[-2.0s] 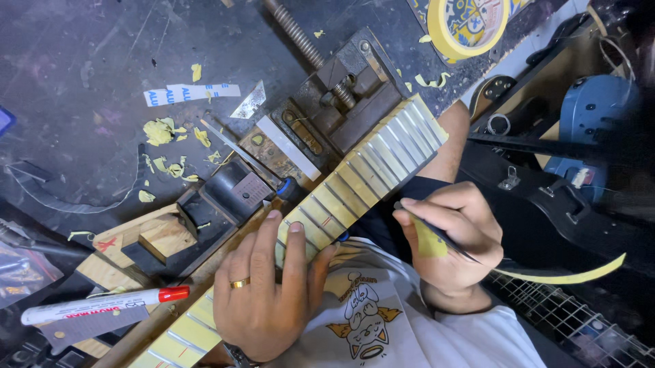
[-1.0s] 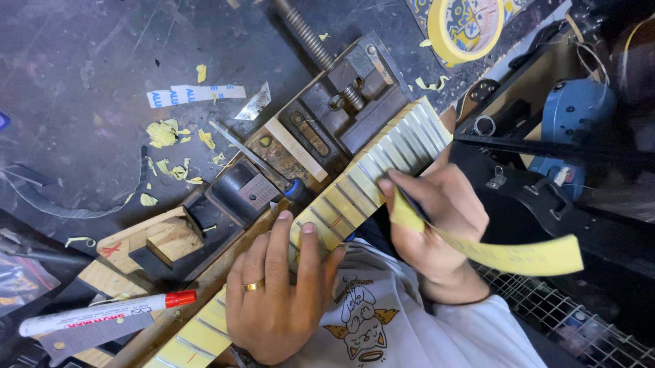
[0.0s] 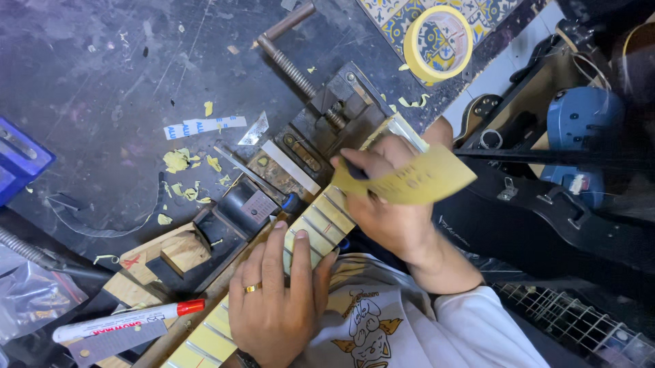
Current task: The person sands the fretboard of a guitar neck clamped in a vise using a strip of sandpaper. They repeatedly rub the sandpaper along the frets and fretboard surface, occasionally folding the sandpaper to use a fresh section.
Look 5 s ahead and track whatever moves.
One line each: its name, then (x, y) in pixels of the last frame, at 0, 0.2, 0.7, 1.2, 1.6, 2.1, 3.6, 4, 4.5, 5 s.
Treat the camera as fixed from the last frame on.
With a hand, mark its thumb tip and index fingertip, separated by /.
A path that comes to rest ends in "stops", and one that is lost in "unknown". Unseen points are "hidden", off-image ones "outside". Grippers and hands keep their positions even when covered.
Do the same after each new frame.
yellow-backed sandpaper strip: (404, 184) (454, 229) (462, 239) (456, 250) (456, 253) (460, 252) (460, 245) (456, 233) (488, 252) (437, 215)
right hand: (340, 166)/(344, 152) (375, 193)/(377, 180) (380, 193)/(384, 183) (376, 194)/(385, 185) (374, 194)/(384, 187) (373, 199)/(386, 191) (384, 196)/(387, 186) (380, 198)/(379, 191) (396, 202)/(406, 199) (364, 184)/(366, 168)

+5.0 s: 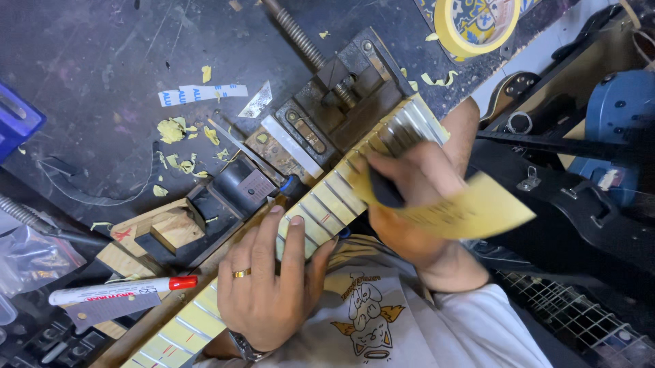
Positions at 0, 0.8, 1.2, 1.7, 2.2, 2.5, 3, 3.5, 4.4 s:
yellow-backed sandpaper strip: (445, 217) (467, 245) (470, 262) (460, 247) (444, 237) (433, 192) (445, 205) (463, 235) (410, 161)
right hand: (367, 175)/(371, 157) (388, 194)/(395, 174) (389, 188)/(398, 178) (402, 205)/(393, 173) (389, 184)/(387, 179) (380, 180)/(373, 162) (384, 202)/(378, 178) (381, 188)/(388, 178) (373, 173)/(364, 144)

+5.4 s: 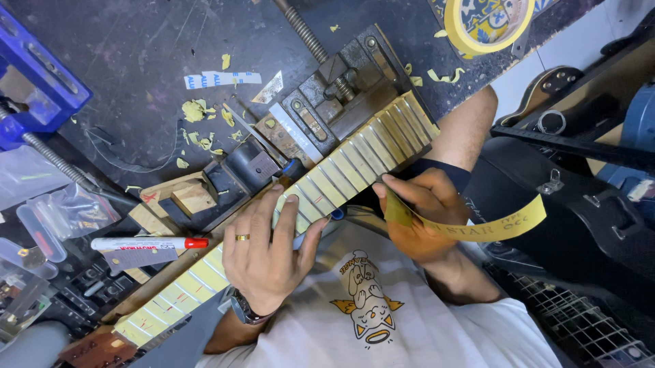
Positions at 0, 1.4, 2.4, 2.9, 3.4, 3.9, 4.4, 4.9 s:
yellow-backed sandpaper strip: (461, 231) (467, 249) (501, 231) (493, 289) (453, 279) (438, 256) (442, 253) (450, 290)
left hand: (325, 220)/(293, 200) (334, 230)/(295, 208) (332, 229)/(291, 210) (409, 295)/(408, 271) (385, 293)/(391, 278) (391, 276)/(390, 262) (395, 274)/(390, 254) (394, 272)/(396, 262)
right hand: (380, 186)/(387, 178) (400, 241)/(403, 236) (428, 224)/(431, 219) (420, 276)/(415, 261) (400, 294)/(396, 267) (396, 274)/(399, 259) (400, 260)/(404, 255) (385, 266)/(403, 261)

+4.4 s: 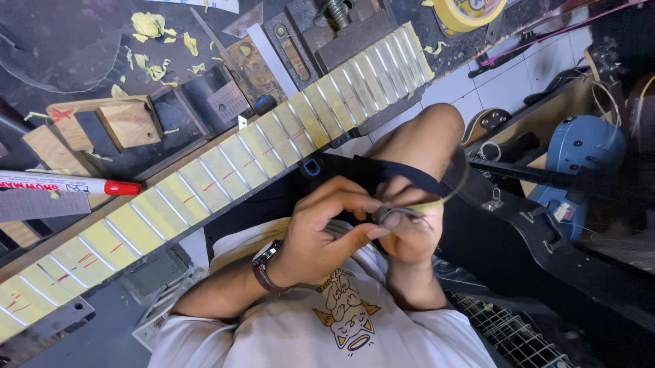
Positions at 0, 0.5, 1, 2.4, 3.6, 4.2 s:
yellow-backed sandpaper strip: (435, 204) (440, 250) (435, 270) (464, 262) (442, 235) (446, 195)
left hand: (384, 226)/(379, 204) (379, 230)/(380, 220) (387, 239)/(382, 223) (375, 244)/(379, 230) (342, 231)/(334, 205) (308, 149)/(285, 106)
right hand: (385, 218)/(387, 217) (364, 232)/(387, 223) (370, 235)/(390, 226) (428, 245)/(385, 230) (348, 211)/(358, 198) (368, 152)/(380, 137)

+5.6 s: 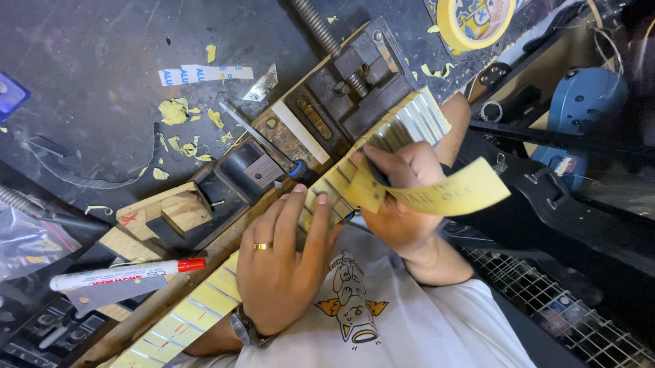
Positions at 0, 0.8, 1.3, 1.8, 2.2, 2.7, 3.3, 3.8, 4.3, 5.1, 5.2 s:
yellow-backed sandpaper strip: (425, 198) (408, 178) (430, 222) (446, 252) (448, 252) (442, 234) (453, 254) (444, 239) (431, 207) (449, 263) (438, 252)
left hand: (343, 227)/(324, 199) (344, 229)/(325, 213) (346, 230)/(325, 222) (349, 229)/(325, 224) stops
right hand: (354, 163)/(370, 147) (349, 150)/(355, 136) (361, 169)/(376, 160) (379, 177)/(386, 175) (383, 179)/(389, 176) (373, 182)/(381, 168) (385, 188)/(396, 179) (371, 190)/(382, 169) (362, 177)/(371, 151) (389, 188)/(397, 187) (370, 206)/(385, 172)

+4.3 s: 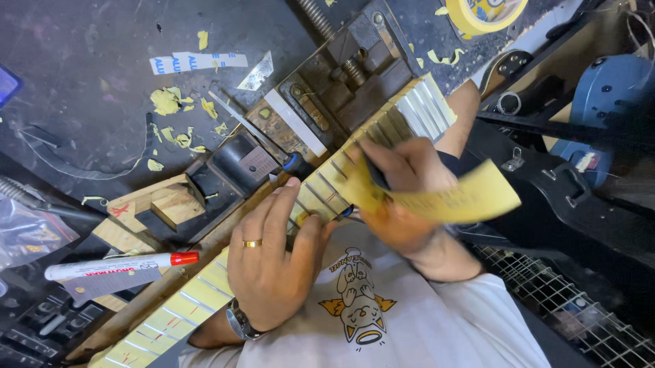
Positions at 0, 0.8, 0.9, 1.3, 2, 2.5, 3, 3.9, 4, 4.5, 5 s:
yellow-backed sandpaper strip: (430, 202) (448, 263) (437, 251) (468, 260) (459, 244) (427, 203) (433, 197) (444, 240) (416, 184) (431, 193) (438, 202)
left hand: (338, 226)/(314, 219) (338, 222)/(316, 219) (337, 224)/(315, 221) (337, 225)/(315, 221) (331, 232)/(313, 216) (328, 233)/(312, 218) (330, 231)/(314, 216) (335, 228)/(317, 216) (335, 232)/(316, 217) (330, 225)/(312, 215) (315, 208)/(308, 210)
right hand: (355, 169)/(366, 141) (386, 182)/(394, 180) (366, 200)/(382, 164) (398, 196)/(407, 192) (387, 189)/(392, 179) (358, 168)/(362, 139) (348, 147)/(362, 134) (373, 173)/(380, 162) (345, 144)/(356, 129) (346, 137)/(356, 129) (352, 146)/(360, 136)

